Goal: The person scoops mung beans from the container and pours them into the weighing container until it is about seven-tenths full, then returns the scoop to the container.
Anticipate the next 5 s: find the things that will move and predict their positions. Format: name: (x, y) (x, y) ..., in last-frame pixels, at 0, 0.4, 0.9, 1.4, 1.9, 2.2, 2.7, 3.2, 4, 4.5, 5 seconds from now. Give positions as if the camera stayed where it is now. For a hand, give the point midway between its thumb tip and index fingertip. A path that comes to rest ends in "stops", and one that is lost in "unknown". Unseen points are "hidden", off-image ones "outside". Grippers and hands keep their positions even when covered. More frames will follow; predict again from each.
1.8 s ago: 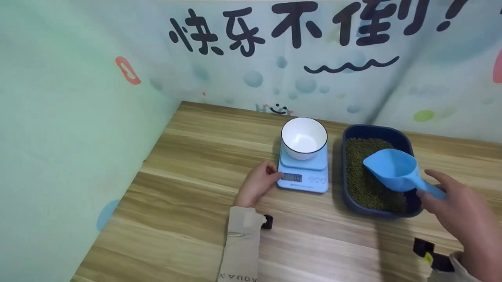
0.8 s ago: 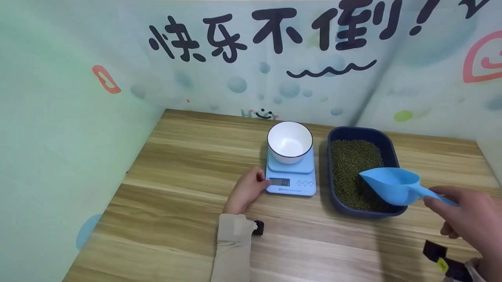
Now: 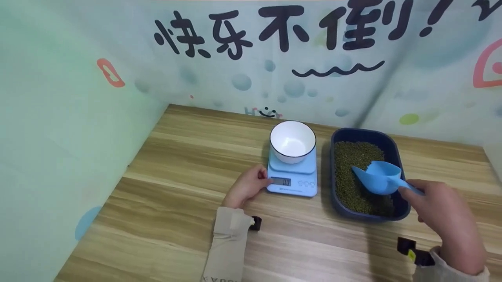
light blue plastic scoop: (384, 179) (389, 186) (375, 174) (370, 168) (368, 163) (367, 163) (367, 162) (366, 162) (368, 159) (370, 156) (373, 154)
right hand: (400, 180) (409, 186) (391, 173) (383, 173) (377, 172) (378, 174) (377, 177) (375, 177) (377, 175) (379, 173) (382, 172)

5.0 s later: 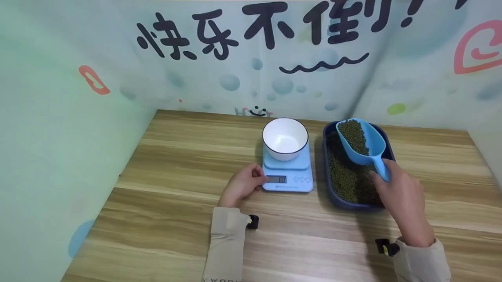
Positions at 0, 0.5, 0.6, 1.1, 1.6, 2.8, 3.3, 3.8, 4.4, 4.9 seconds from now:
light blue plastic scoop: (365, 145) (370, 140) (371, 139) (359, 128) (334, 114) (308, 121) (306, 124) stops
right hand: (374, 162) (380, 158) (381, 158) (375, 147) (350, 135) (328, 136) (323, 137) (319, 140) stops

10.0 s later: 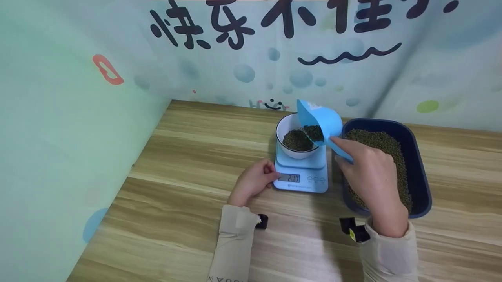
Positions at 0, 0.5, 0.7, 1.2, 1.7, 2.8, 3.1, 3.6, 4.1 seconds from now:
light blue plastic scoop: (322, 126) (322, 126) (322, 124) (324, 119) (321, 115) (354, 118) (371, 136) (395, 172) (400, 178)
right hand: (333, 143) (333, 142) (332, 141) (333, 137) (331, 136) (375, 138) (398, 156) (419, 177) (431, 180)

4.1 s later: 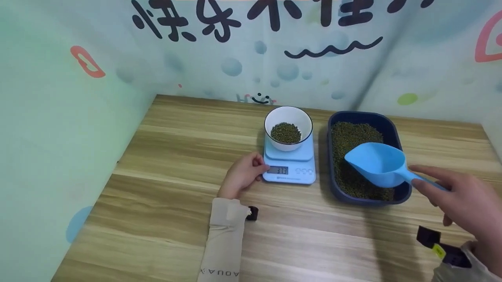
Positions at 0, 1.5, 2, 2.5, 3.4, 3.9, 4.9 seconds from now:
light blue plastic scoop: (382, 166) (363, 154) (358, 150) (357, 148) (356, 147) (355, 147) (364, 143)
right hand: (410, 167) (380, 153) (373, 152) (365, 156) (359, 163) (361, 164) (374, 162)

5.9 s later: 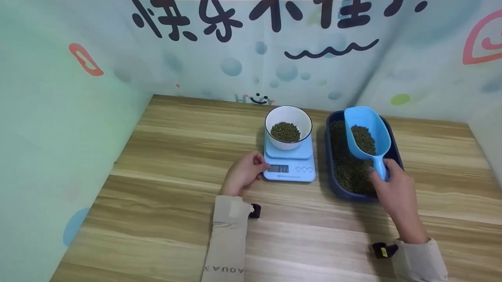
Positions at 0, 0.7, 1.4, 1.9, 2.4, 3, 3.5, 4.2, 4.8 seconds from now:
light blue plastic scoop: (369, 138) (370, 137) (367, 127) (346, 115) (324, 115) (321, 113) (316, 114) (312, 114) (308, 113)
right hand: (371, 160) (370, 158) (373, 150) (360, 133) (342, 132) (335, 132) (332, 133) (327, 131) (323, 128)

